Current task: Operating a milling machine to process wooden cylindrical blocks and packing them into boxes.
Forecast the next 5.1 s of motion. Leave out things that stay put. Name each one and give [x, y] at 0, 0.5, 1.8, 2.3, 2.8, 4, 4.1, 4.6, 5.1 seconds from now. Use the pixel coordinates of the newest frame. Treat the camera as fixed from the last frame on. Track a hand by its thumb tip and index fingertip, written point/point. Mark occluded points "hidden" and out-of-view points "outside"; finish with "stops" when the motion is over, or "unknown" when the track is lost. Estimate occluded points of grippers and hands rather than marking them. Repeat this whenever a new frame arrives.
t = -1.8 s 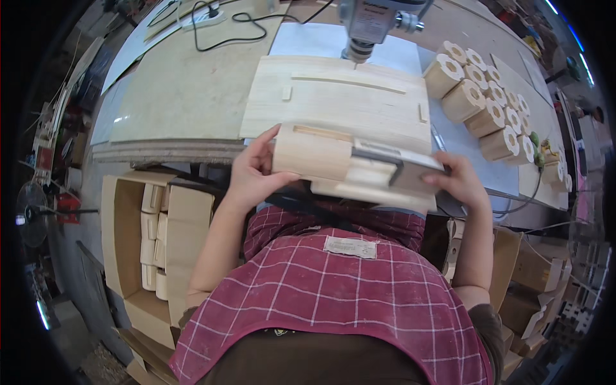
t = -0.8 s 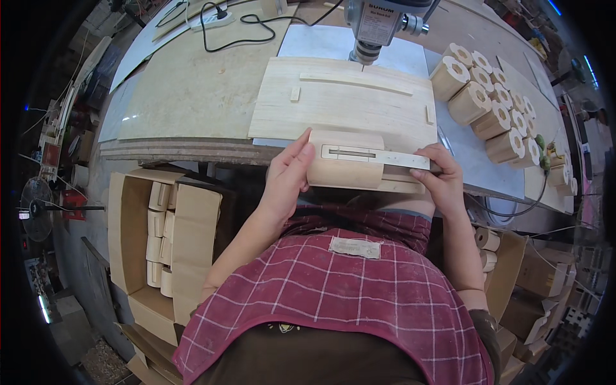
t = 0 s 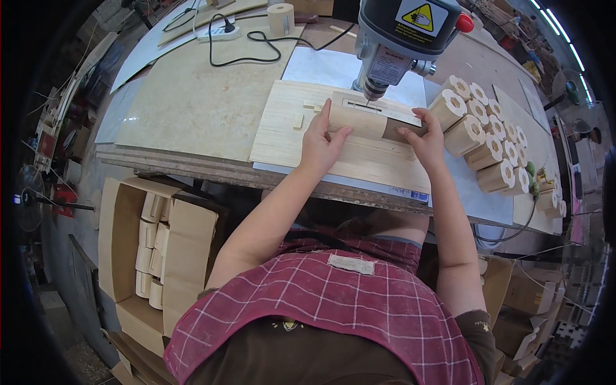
grooved wooden cylinder block: [357, 116] [347, 116] [345, 114] [346, 115] [364, 118] [368, 118] [367, 119] [370, 119] [364, 126]
wooden jig with slotted guide: [393, 125] [385, 126] [385, 127] [384, 126] [402, 131] [396, 126] [396, 127] [407, 132] [400, 139]
drill press feed lever with red knob: [454, 35] [454, 35] [430, 97] [428, 100] [442, 56] [426, 96] [426, 96] [451, 49] [452, 37]
left hand: [349, 132]/[327, 101] [341, 134]/[316, 101] [338, 132]/[315, 99] [340, 131]/[316, 98] [359, 135]/[334, 102] [362, 136]/[336, 102] [361, 137]/[336, 103] [363, 136]/[338, 103] [342, 146]/[333, 106]
right hand: [399, 130]/[413, 114] [405, 115]/[422, 92] [421, 115]/[421, 117] [410, 118]/[414, 116] [457, 4]/[453, 24] [407, 120]/[410, 115] [409, 122]/[411, 117] [457, 1]/[460, 14] [411, 145]/[416, 129]

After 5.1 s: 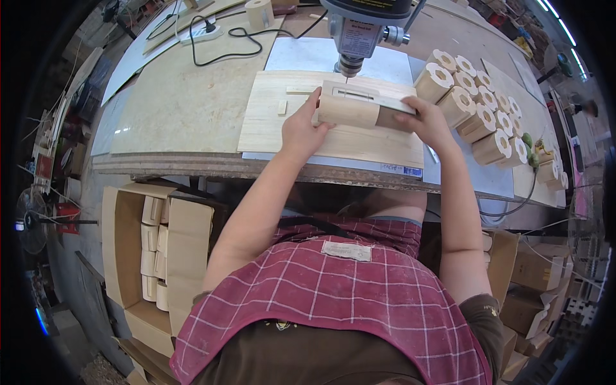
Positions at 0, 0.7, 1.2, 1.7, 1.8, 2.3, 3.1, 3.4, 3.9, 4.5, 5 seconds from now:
grooved wooden cylinder block: [348, 106] [236, 159] [216, 201] [167, 204] [156, 213] [171, 204] hidden hidden hidden hidden hidden
wooden jig with slotted guide: [387, 115] [373, 167] [372, 165] [377, 159] [379, 158] [387, 163] [402, 185] [442, 220] [467, 236] [463, 199] [420, 146]
grooved wooden cylinder block: [455, 107] [455, 107] [455, 107] [455, 107] [455, 107] [455, 107] [455, 107] [455, 107] [453, 106] [388, 160] [336, 138]
left hand: [328, 128]/[316, 89] [210, 165]/[225, 161] [193, 189]/[221, 160] [153, 218]/[156, 210] [149, 223]/[149, 220] [167, 214]/[160, 220] [204, 162]/[203, 154] [430, 142]/[442, 126] [450, 116]/[454, 103] [383, 153]/[388, 150] [355, 151]/[365, 143]
right hand: [399, 119]/[402, 103] [421, 174]/[421, 158] [416, 169]/[415, 153] [425, 164]/[424, 152] [427, 162]/[425, 150] [435, 170]/[435, 155] [449, 194]/[451, 179] [474, 241]/[481, 226] [486, 264]/[495, 253] [490, 229]/[497, 216] [453, 161]/[457, 148]

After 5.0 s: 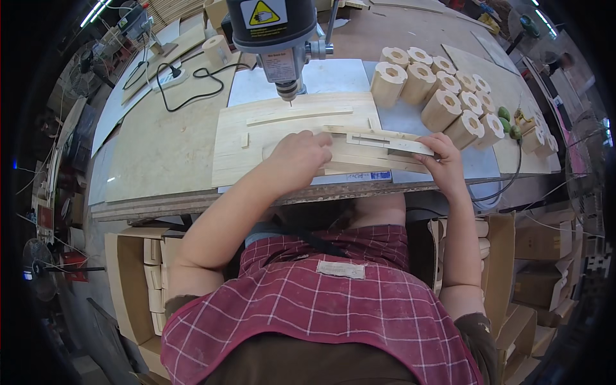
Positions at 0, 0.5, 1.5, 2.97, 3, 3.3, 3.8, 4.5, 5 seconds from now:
wooden jig with slotted guide: [382, 149] [376, 147] [346, 154] [325, 117] [327, 117] [329, 118] [326, 119] stops
grooved wooden cylinder block: [294, 159] [291, 151] [293, 162] [288, 121] [289, 121] [289, 121] stops
drill press feed lever with red knob: [333, 17] [333, 17] [333, 17] [333, 17] [333, 17] [338, 5] [334, 46] [343, 75] [327, 47]
left hand: [315, 168]/[323, 158] [287, 156]/[259, 145] [281, 163]/[261, 139] [290, 139]/[259, 118] stops
right hand: [419, 157]/[420, 142] [413, 152]/[413, 139] [377, 151]/[374, 138] [341, 110]/[341, 89] [344, 103]/[344, 81] outside [344, 33]/[351, 34] [335, 103]/[335, 100] [333, 22]/[345, 34]

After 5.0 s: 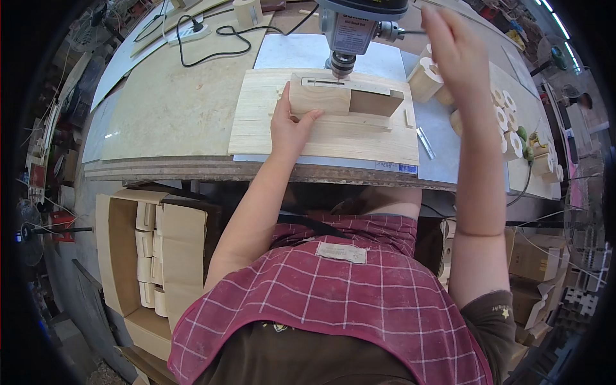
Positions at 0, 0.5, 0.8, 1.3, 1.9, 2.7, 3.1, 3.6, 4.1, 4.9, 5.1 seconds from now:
wooden jig with slotted guide: [364, 101] [387, 100] [393, 106] [386, 104] [389, 104] stops
grooved wooden cylinder block: [321, 95] [347, 94] [354, 95] [352, 94] [344, 92] [353, 93] [353, 95] [351, 93] [352, 94] [348, 94] [349, 98]
drill press feed lever with red knob: [415, 33] [413, 25] [420, 45] [406, 63] [411, 39] outside stops
left hand: [320, 113]/[290, 84] [342, 112]/[312, 81] [352, 112]/[321, 79] [352, 113]/[321, 80] [342, 113]/[313, 82] [351, 111]/[321, 77] [351, 112]/[320, 77] [346, 113]/[318, 82] [291, 105]/[281, 90] [338, 115]/[319, 78] [337, 121]/[317, 83]
right hand: [427, 12]/[428, 26] [431, 9]/[426, 27] [435, 59]/[424, 61] [404, 88]/[401, 84] [420, 38]/[425, 42] [418, 76]/[416, 72] [402, 103]/[405, 89] [402, 103]/[406, 88] [403, 106]/[407, 91] [400, 107]/[411, 86] [400, 112]/[410, 95]

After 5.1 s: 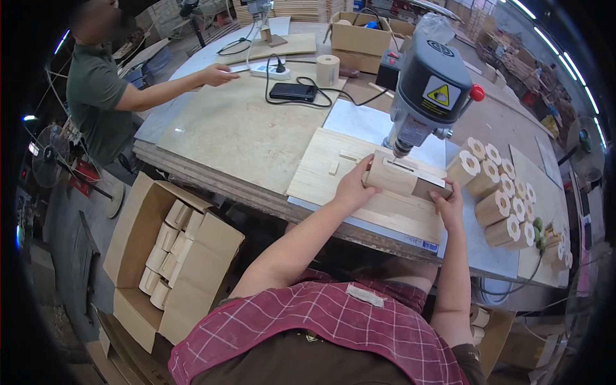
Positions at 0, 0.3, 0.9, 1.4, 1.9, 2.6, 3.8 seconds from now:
wooden jig with slotted guide: [425, 187] [416, 212] [416, 248] [407, 258] [401, 262] [409, 200] [406, 179]
grooved wooden cylinder block: [393, 174] [381, 195] [334, 210] [332, 230] [351, 241] [378, 185] [372, 164]
left hand: [378, 191]/[370, 155] [364, 213]/[357, 170] [319, 207]/[317, 180] [319, 211]/[319, 197] [338, 221]/[338, 212] [372, 194]/[359, 161] [365, 181]/[346, 148]
right hand: [431, 193]/[441, 179] [430, 216]/[439, 204] [456, 250]/[461, 240] [441, 266]/[450, 252] [427, 273]/[436, 259] [424, 204]/[435, 195] [468, 136]/[473, 125]

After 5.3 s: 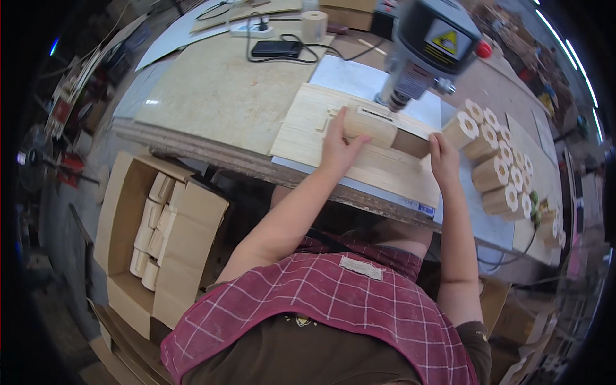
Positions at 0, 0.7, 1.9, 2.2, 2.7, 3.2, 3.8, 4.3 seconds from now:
wooden jig with slotted guide: [405, 141] [409, 141] [404, 142] [402, 141] [403, 142] [420, 148] [417, 145] [415, 144]
grooved wooden cylinder block: [371, 126] [373, 124] [368, 125] [367, 125] [368, 125] [387, 132] [385, 131] [390, 134]
drill press feed lever with red knob: [475, 58] [475, 58] [457, 108] [448, 114] [455, 110] [471, 79] [447, 110] [445, 114]
left hand: [366, 139]/[342, 110] [369, 141]/[346, 111] [365, 140]/[343, 111] [365, 140]/[341, 112] [366, 140]/[343, 112] [379, 146]/[359, 114] [379, 147]/[359, 114] [381, 148]/[363, 117]
right hand: [428, 140]/[430, 137] [421, 154]/[431, 138] [450, 122]/[451, 130] [430, 135]/[433, 133] [444, 127]/[446, 128] [480, 49]/[477, 66] [437, 131]/[436, 133] [426, 136]/[428, 133]

